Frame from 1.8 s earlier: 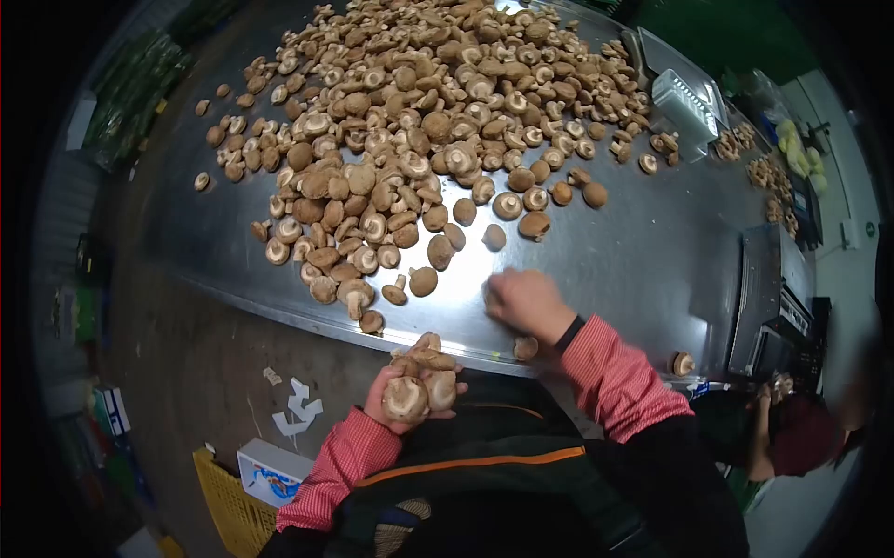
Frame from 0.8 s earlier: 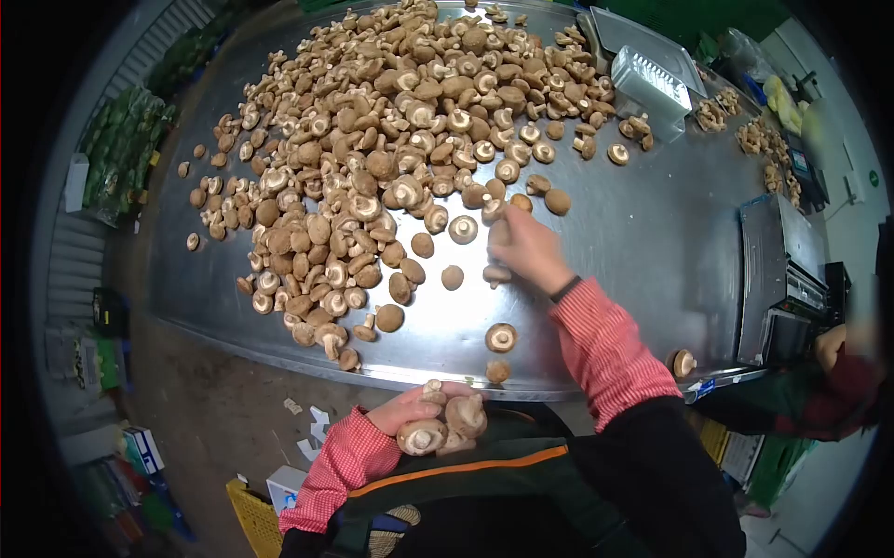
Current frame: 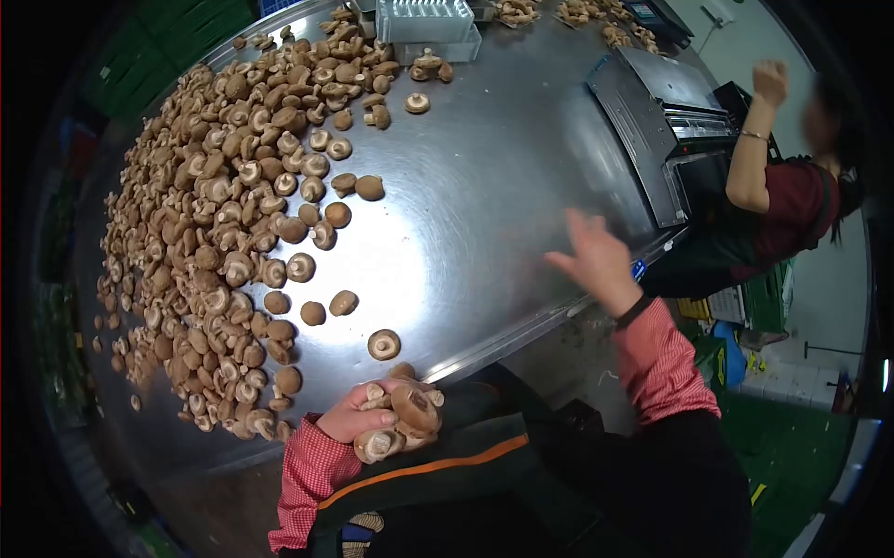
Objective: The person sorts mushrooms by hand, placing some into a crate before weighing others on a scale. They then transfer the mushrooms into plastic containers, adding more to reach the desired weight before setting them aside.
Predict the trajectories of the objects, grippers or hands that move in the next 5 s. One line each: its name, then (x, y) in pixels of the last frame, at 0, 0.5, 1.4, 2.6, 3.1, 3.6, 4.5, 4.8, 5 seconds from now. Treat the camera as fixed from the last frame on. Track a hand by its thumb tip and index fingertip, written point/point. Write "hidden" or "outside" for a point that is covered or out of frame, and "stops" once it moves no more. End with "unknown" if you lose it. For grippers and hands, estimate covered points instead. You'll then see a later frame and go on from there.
bunch of shiitake mushrooms: (400, 417) (381, 435) (281, 539) (258, 506) (265, 487) (280, 505) (283, 489) (273, 491) (281, 493)
brown shiitake mushroom: (415, 407) (401, 421) hidden hidden hidden hidden hidden hidden hidden
shiitake mushroom: (517, 308) (386, 372) (288, 525) (266, 496) (272, 476) hidden hidden hidden hidden
large shiitake mushroom: hidden hidden hidden (173, 318) (193, 396) (195, 419) hidden hidden hidden
handful of large mushrooms: hidden hidden hidden hidden hidden hidden (295, 426) (246, 338) (219, 249)
left hand: (391, 416)/(412, 389) (379, 438)/(396, 396) (266, 543)/(288, 511) (247, 511)/(260, 477) (249, 490)/(267, 456) (275, 517)/(291, 481) (272, 505)/(294, 469) (261, 505)/(288, 473) (275, 504)/(280, 455)
right hand: (556, 259)/(572, 216) (401, 396)/(348, 368) (246, 434)/(239, 417) (175, 320)/(171, 309) (203, 415)/(186, 383) (211, 457)/(197, 431) (296, 441)/(292, 423) (245, 351)/(249, 332) (211, 261)/(222, 238)

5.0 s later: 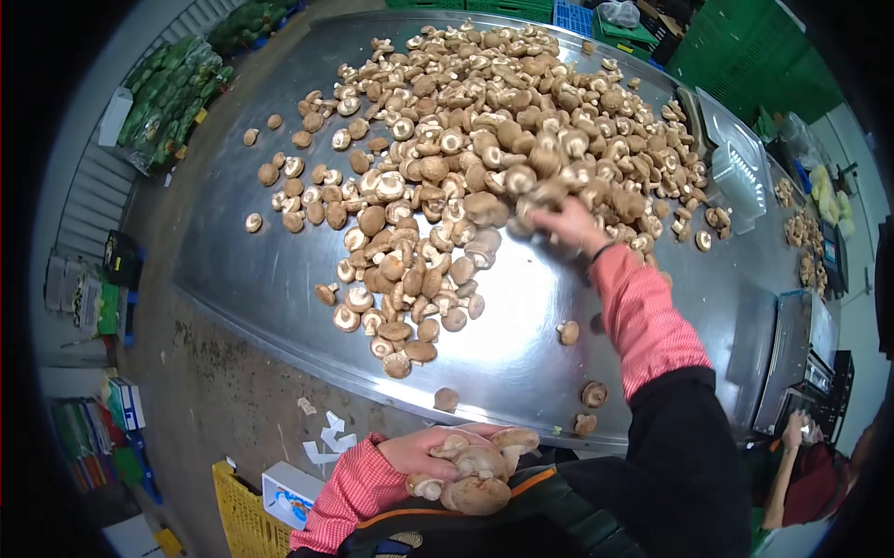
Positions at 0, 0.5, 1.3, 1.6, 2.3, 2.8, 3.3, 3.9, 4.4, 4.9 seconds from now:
bunch of shiitake mushrooms: (474, 470) (501, 473) (520, 463) (518, 463) (515, 470) (486, 472) (372, 487) (185, 443) (133, 361) (113, 273)
handful of large mushrooms: (535, 212) (600, 325) (556, 399) (584, 275) (600, 328) (591, 354) (408, 454) (160, 413) (112, 327) (110, 253)
left hand: (461, 478)/(499, 435) (487, 481)/(526, 453) (509, 469)/(545, 444) (506, 470)/(542, 442) (506, 474)/(550, 444) (468, 479)/(522, 447) (357, 486)/(398, 459) (173, 441)/(192, 418) (128, 358)/(141, 346) (111, 268)/(123, 262)
right hand: (529, 217)/(536, 204) (599, 319)/(586, 298) (549, 405)/(557, 390) (585, 278)/(590, 268) (598, 331)/(604, 314) (596, 360)/(590, 347) (432, 460)/(406, 447) (161, 415)/(160, 413) (113, 326)/(111, 327) (110, 256)/(109, 253)

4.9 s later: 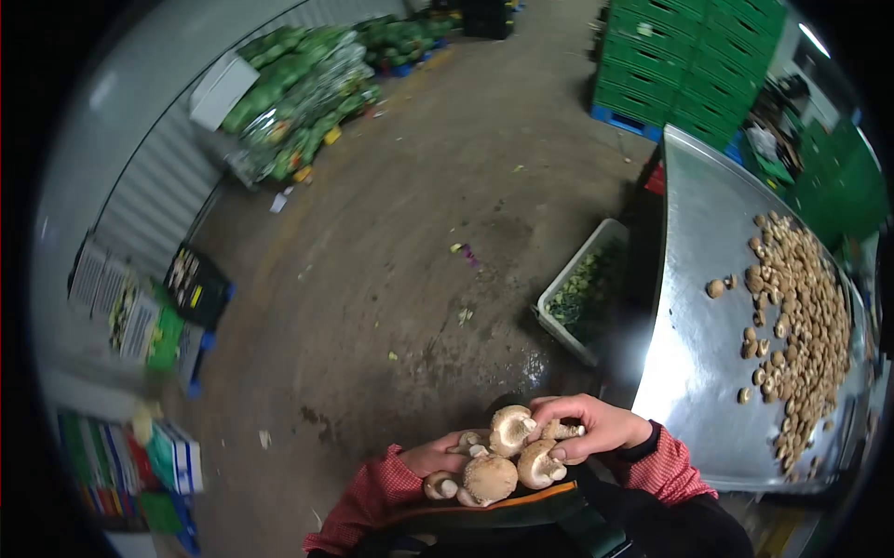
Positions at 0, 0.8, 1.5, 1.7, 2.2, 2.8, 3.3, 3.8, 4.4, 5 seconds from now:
bunch of shiitake mushrooms: (475, 472) (535, 100) (616, 62) (652, 72) hidden hidden hidden hidden hidden hidden
red plastic crate: (655, 179) (655, 179) (655, 179) (655, 179) (655, 179) (697, 175) (713, 178) (769, 198) stops
handful of large mushrooms: (534, 444) (567, 108) (639, 67) (672, 78) (709, 135) hidden hidden hidden hidden hidden
left hand: (478, 464)/(506, 442) (548, 90)/(559, 117) (623, 60)/(626, 71) (659, 71)/(662, 83) (694, 120)/(686, 132) (688, 82)/(685, 89) (744, 115)/(742, 121) (786, 158)/(783, 162) (834, 239)/(834, 251) (836, 277)/(841, 296)
right hand: (552, 457)/(531, 442) (572, 112)/(566, 107) (639, 67)/(639, 68) (672, 78)/(672, 79) (707, 132)/(712, 145) (681, 103)/(681, 113) (721, 132)/(719, 139) (779, 168)/(778, 174) (832, 241)/(832, 249) (838, 279)/(841, 291)

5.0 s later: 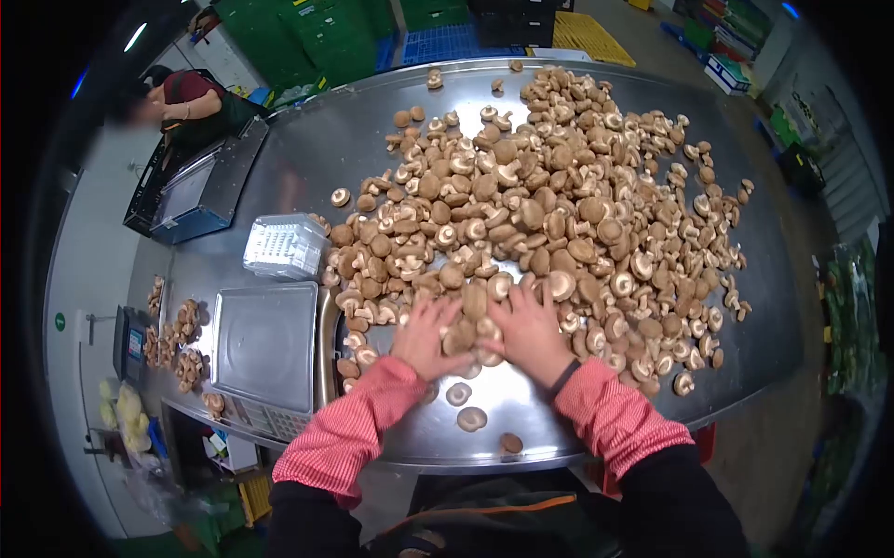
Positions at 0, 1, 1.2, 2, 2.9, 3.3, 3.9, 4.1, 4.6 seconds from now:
pile of shiitake mushrooms: (545, 223) (538, 248) (534, 251) (540, 261) (540, 261) (540, 261) (562, 244) (552, 236) (552, 251)
shiitake mushroom: hidden hidden hidden hidden (493, 431) (552, 444) hidden hidden hidden
left hand: (469, 359)/(460, 301) (450, 391)/(465, 360) (405, 377)/(403, 340) (429, 421)/(436, 408) (482, 429)/(491, 421) (498, 408)/(506, 403) (572, 275)/(584, 230) (525, 295)/(542, 252) (435, 348)/(452, 324)
right hand: (484, 340)/(491, 294) (508, 385)/(524, 356) (494, 423)/(497, 395) (516, 423)/(533, 397) (490, 444)/(500, 422) (552, 465)/(564, 447) (640, 284)/(670, 253) (577, 242)/(606, 213) (498, 376)/(495, 342)

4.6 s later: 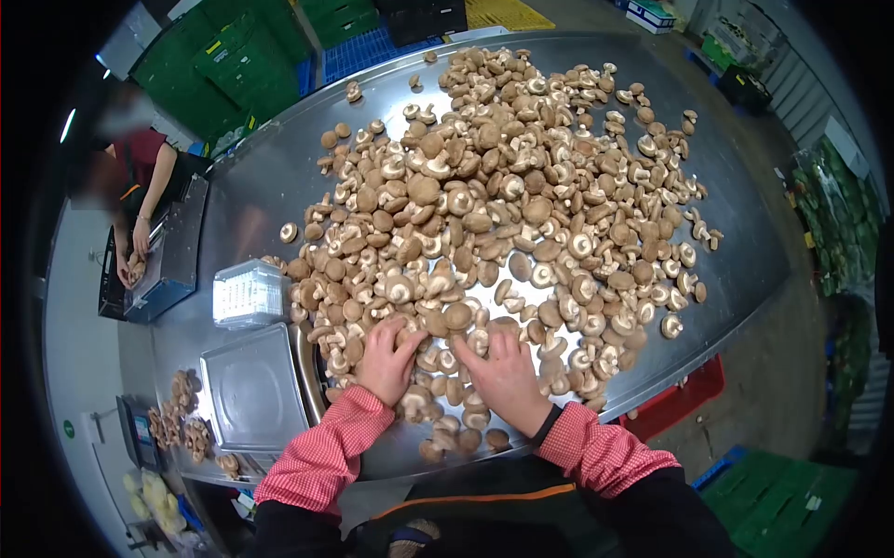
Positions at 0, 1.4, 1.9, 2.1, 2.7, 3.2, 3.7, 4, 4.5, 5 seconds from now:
pile of shiitake mushrooms: (503, 230) (462, 236) (480, 218) (489, 216) (484, 226) (498, 233) (498, 233) (498, 233) (498, 233) (506, 227)
handful of shiitake mushrooms: hidden (423, 225) (494, 286) (514, 304) (492, 320) (496, 321) (484, 346) (648, 377) hidden hidden
shiitake mushroom: hidden hidden hidden hidden hidden hidden hidden (351, 248) (517, 349) hidden
left hand: (410, 356)/(418, 329) (413, 357)/(411, 341) (451, 225)/(449, 181) (420, 233)/(413, 194) (370, 289)/(353, 261) (425, 188)/(421, 174) (423, 313)/(419, 302) (360, 273)/(368, 251) (519, 357)/(520, 337) (622, 378)/(651, 332)
right hand: (477, 368)/(464, 336) (408, 253)/(401, 241) (491, 273)/(483, 268) (511, 295)/(503, 285) (496, 299)/(478, 297) (503, 302)/(486, 297) (482, 346)/(476, 307) (647, 380)/(665, 336) (647, 388)/(678, 349) (695, 380)/(721, 357)

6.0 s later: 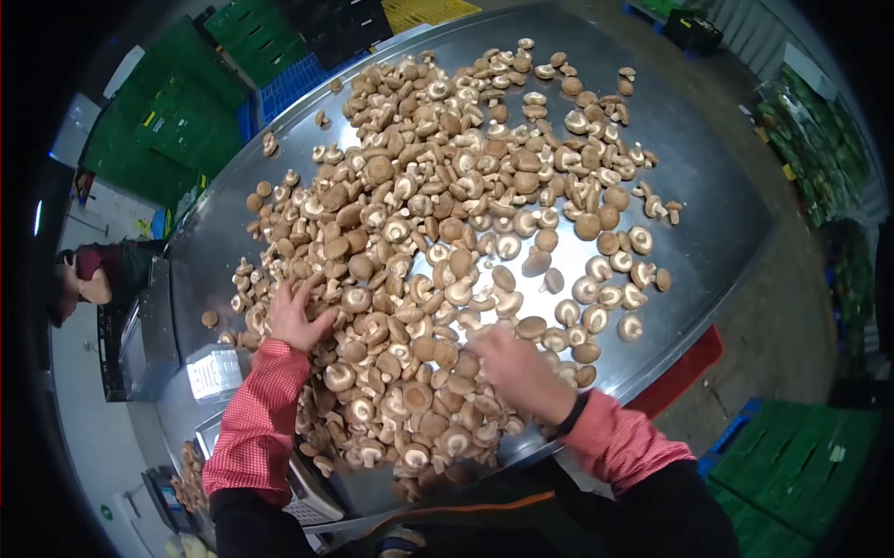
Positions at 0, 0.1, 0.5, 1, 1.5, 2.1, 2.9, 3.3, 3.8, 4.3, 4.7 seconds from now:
pile of shiitake mushrooms: (433, 251) (437, 259) (447, 258) (431, 257) (407, 255) (422, 243) (381, 299) (404, 307) (382, 305) (380, 298) (320, 335)
handful of brown mushrooms: hidden (530, 262) (546, 255) (509, 303) (533, 313) (556, 400) (620, 454) hidden hidden hidden hidden
left hand: (331, 315)/(316, 282) (355, 285)/(345, 251) (417, 240)/(418, 189) (354, 270)/(333, 237) (348, 302)/(342, 274) (367, 227)/(367, 208) (547, 467)/(564, 431) (385, 419)/(380, 366) (347, 382)/(341, 328) (291, 322)/(267, 289) (289, 457)/(268, 436)
right hand: (491, 366)/(471, 343) (533, 289)/(525, 264) (550, 273)/(557, 254) (510, 319)/(511, 286) (533, 312)/(541, 291) (567, 386)/(554, 380) (630, 446)/(613, 433) (585, 433)/(610, 390) (409, 416)/(385, 386) (433, 258)/(432, 223) (328, 436)/(307, 405)

